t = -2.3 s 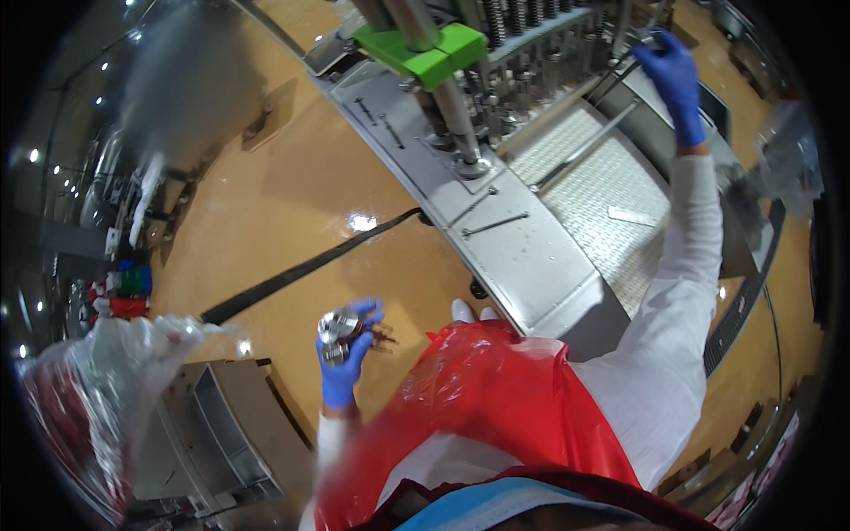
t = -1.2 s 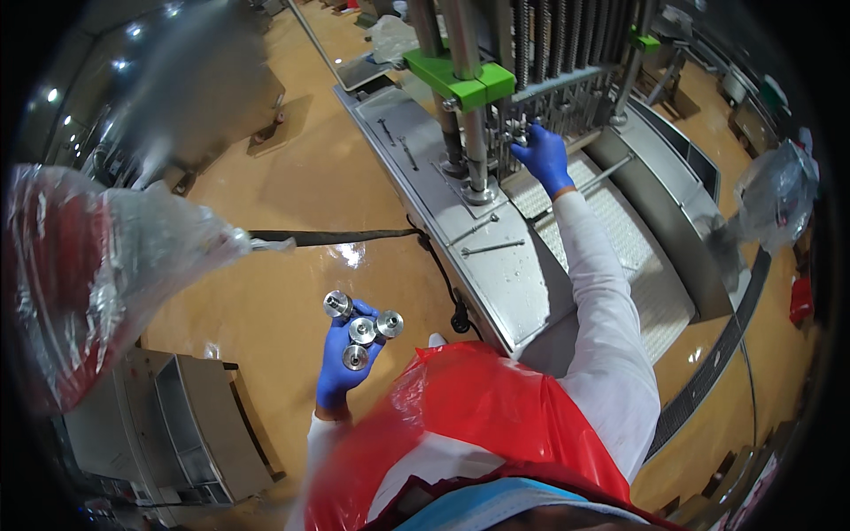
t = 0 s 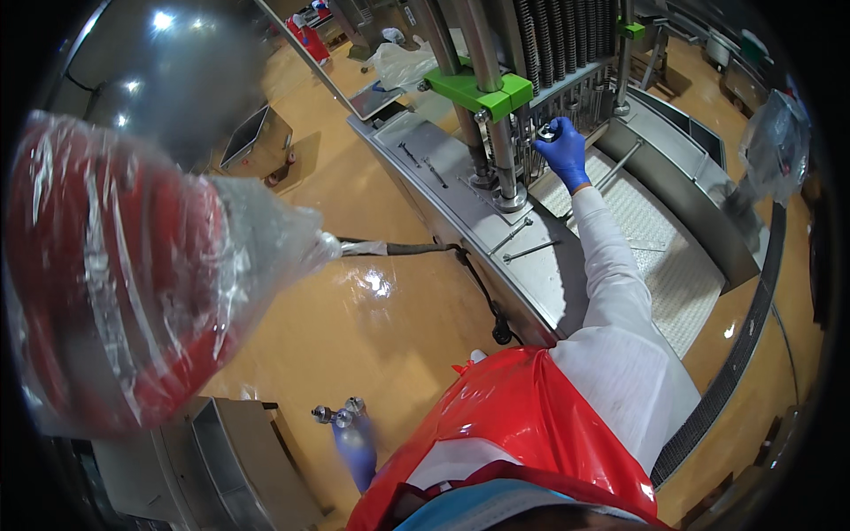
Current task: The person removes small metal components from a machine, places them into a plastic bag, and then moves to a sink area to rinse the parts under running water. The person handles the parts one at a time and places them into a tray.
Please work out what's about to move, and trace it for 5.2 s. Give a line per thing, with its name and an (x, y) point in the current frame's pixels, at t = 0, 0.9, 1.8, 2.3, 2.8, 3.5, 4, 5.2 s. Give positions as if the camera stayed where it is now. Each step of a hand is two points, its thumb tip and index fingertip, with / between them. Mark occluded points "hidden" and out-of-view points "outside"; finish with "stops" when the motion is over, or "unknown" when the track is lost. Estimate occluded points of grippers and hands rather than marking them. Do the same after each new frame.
bunch of metal injector needles: (340, 414) (314, 337) (304, 358) (277, 261) (267, 199) (306, 148) (343, 68) (439, 4)
single multi-prong metal injector needle: (547, 133) (487, 322) (359, 211) (341, 196) (360, 157) (380, 119) hidden (479, 29)
left hand: (352, 419)/(352, 417) (335, 343)/(317, 328) (308, 358)/(313, 354) (297, 305)/(302, 306) (271, 202)/(271, 201) (309, 147)/(314, 147) (342, 71)/(343, 69) (437, 6)/(439, 6)
right hand: (536, 139)/(551, 128) (498, 327)/(478, 318) (453, 313)/(459, 309) (340, 199)/(341, 192) (376, 217)/(386, 218) (368, 125)/(378, 125) (397, 111)/(403, 117) (475, 28)/(481, 29)

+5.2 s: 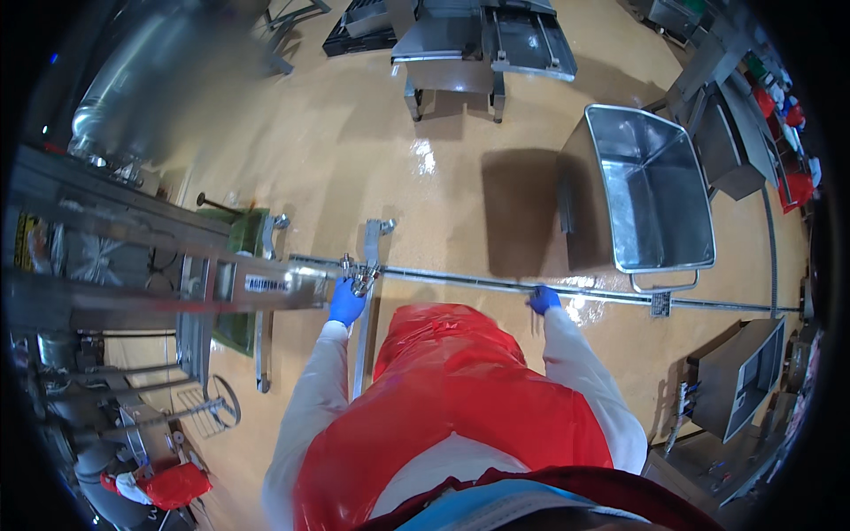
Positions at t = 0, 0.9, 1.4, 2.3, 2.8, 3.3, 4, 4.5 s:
bunch of metal injector needles: (359, 273) (438, 39) (432, 30) hidden hidden hidden hidden hidden
single multi-prong metal injector needle: (535, 300) (516, 210) (503, 162) (314, 45) (211, 97) (158, 144) (149, 192) (149, 190)
left hand: (364, 290)/(363, 280) (443, 48)/(436, 44) (445, 35)/(419, 24) (319, 55)/(320, 51) (217, 98)/(210, 103) (131, 170)/(129, 176) (140, 188)/(139, 190) (142, 194)/(143, 195)
right hand: (523, 301)/(533, 291) (494, 246)/(506, 249) (488, 164)/(502, 162) (303, 48)/(308, 42) (208, 99)/(208, 99) (153, 150)/(154, 150) (152, 191)/(151, 195) (155, 198)/(156, 202)

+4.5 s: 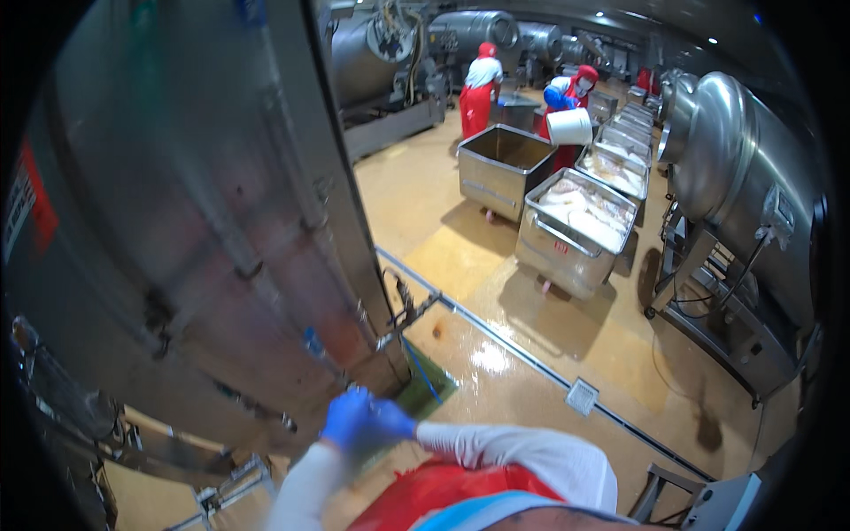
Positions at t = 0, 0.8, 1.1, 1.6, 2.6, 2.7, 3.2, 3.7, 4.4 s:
single multi-prong metal injector needle: (383, 418) (390, 419) (393, 436) (384, 433) hidden hidden hidden hidden (440, 363)
left hand: (365, 406)/(363, 407) (374, 401)/(375, 399) (372, 415)/(372, 410) (351, 408)/(360, 399) (478, 400)/(476, 398) (481, 405)/(477, 405) (466, 416)/(461, 420) (460, 416)/(454, 417) (447, 372)/(438, 377)
right hand: (361, 423)/(358, 418) (371, 416)/(375, 418) (371, 424)/(372, 425) (386, 439)/(387, 429) (466, 393)/(473, 402) (472, 394)/(478, 407) (460, 403)/(468, 413) (452, 400)/(458, 413) (439, 357)/(440, 360)

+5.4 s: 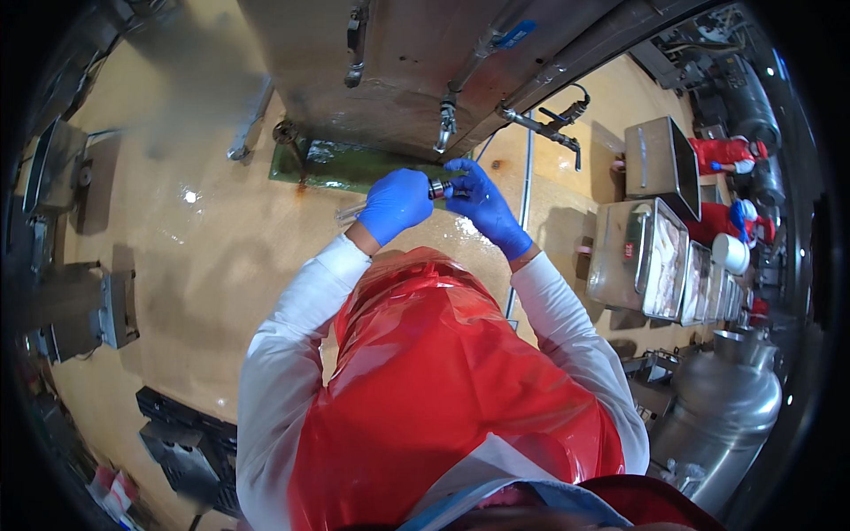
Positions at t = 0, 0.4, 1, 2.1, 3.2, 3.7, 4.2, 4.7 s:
single multi-prong metal injector needle: (422, 192) (438, 193) (492, 188) (434, 212) (516, 123) (506, 143) (472, 195) (422, 222)
thin blue hose: (483, 147) (483, 147) (483, 147) (467, 165) (576, 167) (565, 144) (564, 142) (532, 171)
dark blue valve lever: (549, 114) (549, 114) (549, 114) (549, 114) (547, 115) (539, 126) (548, 132) (548, 132)
left hand: (423, 200)/(416, 198) (446, 195)/(436, 192) (490, 196)/(480, 196) (446, 212)/(436, 198) (515, 126)/(517, 95) (509, 146)/(502, 118) (471, 166)/(466, 163) (411, 196)/(412, 199)
right hand: (440, 206)/(439, 178) (458, 198)/(454, 180) (516, 190)/(506, 177) (455, 204)/(444, 194) (528, 230)/(527, 230) (526, 216)/(522, 213) (525, 200)/(524, 197) (474, 204)/(475, 201)

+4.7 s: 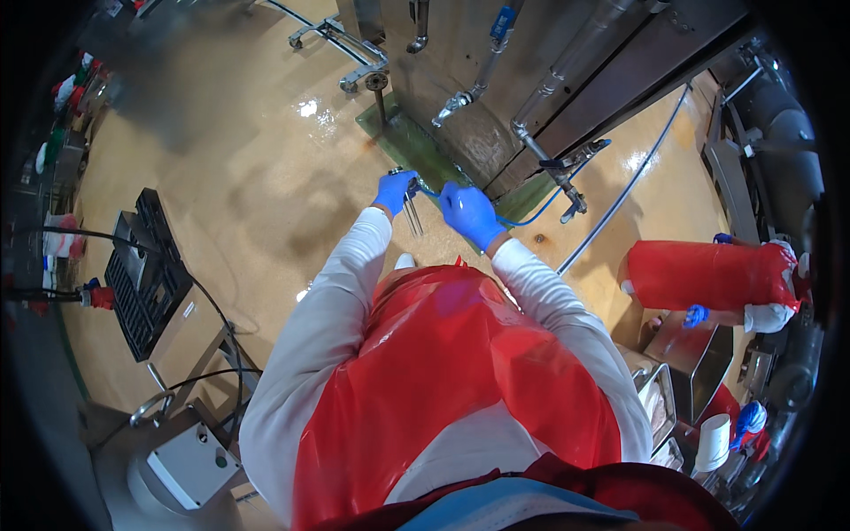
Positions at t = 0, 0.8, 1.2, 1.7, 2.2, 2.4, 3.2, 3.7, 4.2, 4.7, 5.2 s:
single multi-prong metal injector needle: (409, 199) (386, 172) (363, 173) (352, 149) (355, 145) (374, 149) (401, 156) (404, 161) (385, 147) (388, 139) (392, 153)
thin blue hose: (534, 218) (521, 201) (509, 168) (489, 207) (486, 203) (482, 200) (500, 207) (505, 211) (522, 217) (507, 208) (506, 222)
left hand: (414, 172)/(414, 176) (401, 163)/(400, 164) (364, 144)/(372, 146) (333, 123)/(356, 130) (335, 124)/(358, 131) (360, 128)/(380, 140) (386, 127)/(401, 139) (389, 130)/(402, 141) (366, 115)/(377, 127) (371, 109)/(379, 125) (382, 125)/(391, 142)
right hand: (446, 195)/(451, 195) (427, 167)/(431, 169) (439, 138)/(448, 140) (417, 206)/(424, 210) (410, 193)/(417, 196) (401, 176)/(408, 180) (423, 182)/(432, 187) (435, 185)/(442, 190) (458, 220)/(463, 220) (438, 208)/(444, 210) (427, 191)/(433, 195)

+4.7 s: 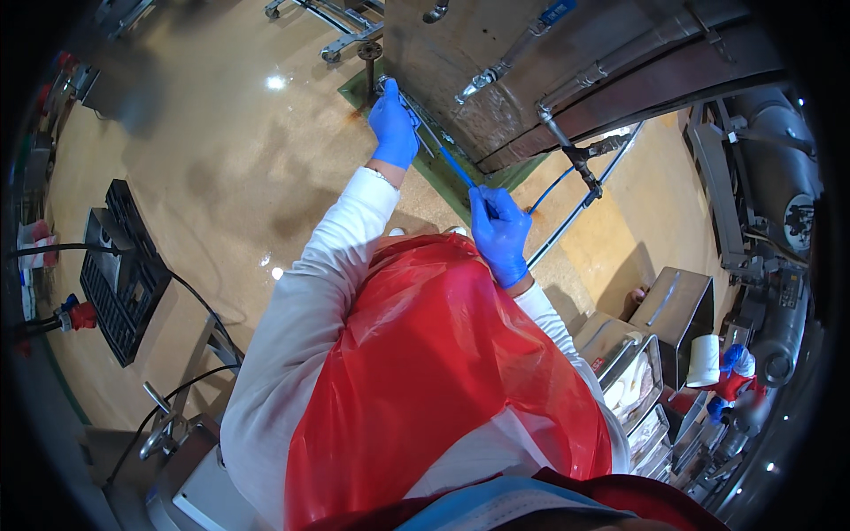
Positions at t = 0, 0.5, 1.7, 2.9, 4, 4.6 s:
single multi-prong metal injector needle: (406, 114) (411, 129) (387, 115) (416, 123) (418, 125) (401, 113)
thin blue hose: (543, 196) (539, 209) (558, 213) (531, 190) (527, 189) (548, 199)
left hand: (388, 80)/(397, 98) (400, 98)/(409, 117) (369, 75)/(376, 88) (400, 88)/(410, 107) (404, 87)/(415, 104) (380, 74)/(389, 88)
right hand: (474, 194)/(479, 195) (458, 174)/(463, 178) (493, 201)/(497, 205) (453, 167)/(459, 170) (451, 157)/(457, 162) (485, 201)/(489, 201)

